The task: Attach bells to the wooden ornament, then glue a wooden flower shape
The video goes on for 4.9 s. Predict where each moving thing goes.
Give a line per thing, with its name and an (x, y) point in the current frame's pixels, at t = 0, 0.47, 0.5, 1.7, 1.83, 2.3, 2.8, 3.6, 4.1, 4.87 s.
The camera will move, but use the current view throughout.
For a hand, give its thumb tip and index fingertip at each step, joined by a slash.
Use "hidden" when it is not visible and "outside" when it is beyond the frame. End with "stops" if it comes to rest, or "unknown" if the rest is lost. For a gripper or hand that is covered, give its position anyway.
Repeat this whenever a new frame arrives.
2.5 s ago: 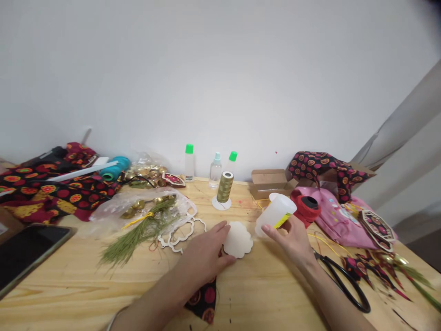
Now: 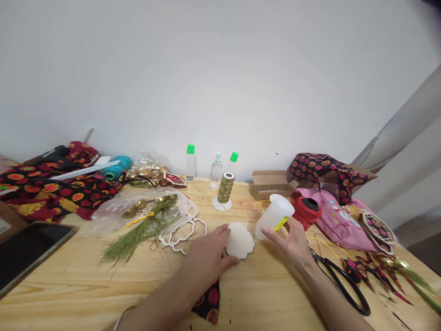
white glue bottle with yellow label: (274, 217) (273, 217) (273, 217) (278, 216) (280, 218) (282, 216) (278, 226) (284, 217) (292, 218) (280, 220)
left hand: (236, 258)/(233, 230) (236, 258)/(233, 230) (236, 259)/(233, 230) (234, 257)/(233, 230) (232, 255)/(231, 227) (230, 253)/(232, 228) (232, 249)/(231, 228) (236, 243)/(231, 225) (235, 244)/(233, 226) (238, 258)/(237, 228)
right hand: (264, 228)/(266, 220) (264, 228)/(265, 222) (263, 229)/(265, 222) (262, 223)/(267, 221) (264, 222)/(268, 217) (266, 222)/(273, 217) (266, 229)/(273, 220) (273, 224)/(281, 212) (278, 224)/(283, 216) (265, 226)/(272, 224)

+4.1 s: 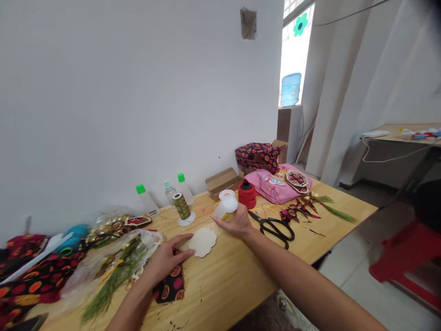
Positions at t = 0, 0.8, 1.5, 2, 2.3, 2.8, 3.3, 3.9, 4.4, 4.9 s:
white glue bottle with yellow label: (225, 209) (221, 214) (225, 216) (228, 217) (230, 214) (226, 203) (216, 205) (219, 211) (220, 214) (217, 215)
left hand: (194, 250)/(194, 236) (200, 258)/(198, 236) (199, 261)/(196, 235) (196, 259)/(193, 235) (195, 259)/(195, 239) (194, 264)/(205, 252) (195, 266)/(200, 249) (204, 274)/(209, 254) (202, 275)/(207, 255) (200, 273)/(206, 255)
right hand: (215, 218)/(221, 210) (212, 224)/(218, 220) unknown

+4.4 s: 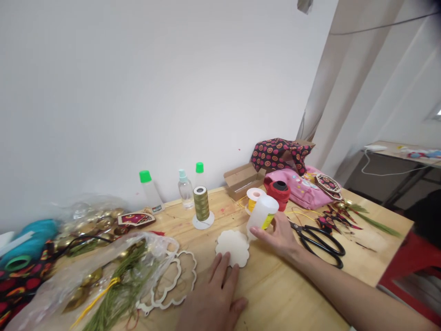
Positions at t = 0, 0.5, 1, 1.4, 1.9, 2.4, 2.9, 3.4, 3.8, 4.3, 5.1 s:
white glue bottle with yellow label: (262, 216) (259, 217) (259, 217) (259, 215) (260, 217) (262, 214) (264, 212) (266, 213) (262, 218) (260, 223) (259, 227)
left hand: (241, 299)/(237, 267) (239, 296)/(239, 268) (239, 296)/(238, 268) (240, 295)/(239, 267) (238, 296)/(239, 267) (238, 296)/(240, 266) (239, 295)/(239, 266) (233, 294)/(233, 266) stops
right hand: (252, 227)/(255, 222) (250, 230)/(254, 226) (249, 230)/(254, 224) (251, 228)/(255, 222) (251, 230)/(255, 224) (252, 227)/(256, 221) (254, 222)/(257, 215) (255, 224)/(255, 214) (252, 232)/(252, 224) (250, 238)/(251, 230) (251, 243)/(251, 234)

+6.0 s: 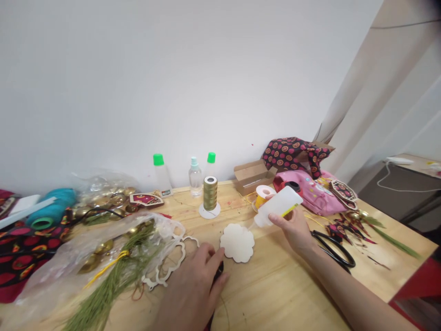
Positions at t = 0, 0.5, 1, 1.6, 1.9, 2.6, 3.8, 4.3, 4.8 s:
white glue bottle with yellow label: (278, 206) (273, 213) (274, 207) (276, 198) (273, 204) (267, 208) (259, 213) stops
solid wooden flower shape: (237, 243) (237, 243) (237, 243) (237, 243) (240, 245) (240, 257) stops
left hand: (221, 271)/(225, 255) (227, 283)/(232, 256) (230, 283)/(234, 256) (244, 271)/(228, 230) (238, 262)/(231, 225) (237, 284)/(236, 251) (238, 282)/(239, 261) stops
right hand: (270, 215)/(268, 201) (260, 224)/(263, 216) (260, 215)/(262, 204) (263, 204)/(263, 194) (260, 213)/(263, 209) (255, 219)/(259, 219) (249, 225)/(252, 222) (251, 224)/(253, 219) (248, 225)/(248, 209)

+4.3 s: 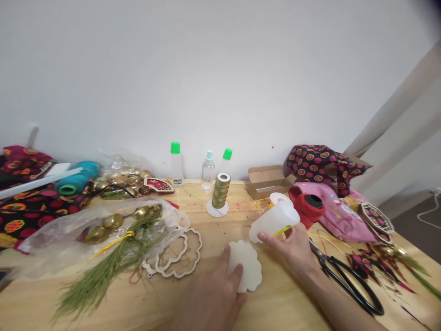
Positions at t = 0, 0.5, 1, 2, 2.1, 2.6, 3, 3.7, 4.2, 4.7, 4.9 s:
right hand: (261, 233)/(264, 228) (258, 234)/(260, 216) (258, 234)/(262, 228) (254, 237)/(257, 233) (254, 237)/(257, 233) (255, 235)/(259, 229) (255, 235)/(260, 229) (260, 233)/(263, 227) (256, 234)/(259, 230) stops

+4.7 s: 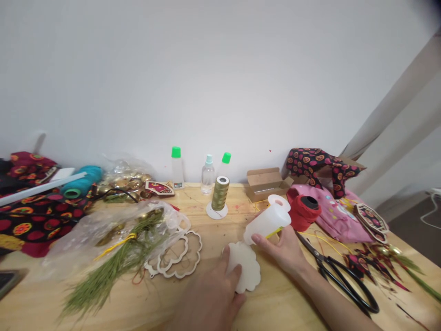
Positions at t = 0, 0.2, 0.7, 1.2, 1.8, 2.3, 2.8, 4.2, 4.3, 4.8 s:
right hand: (254, 233)/(256, 232) (255, 232)/(256, 230) (252, 235)/(254, 228) (256, 229)/(261, 224) (252, 240)/(255, 230) (253, 239)/(254, 232) (253, 236)/(258, 231) stops

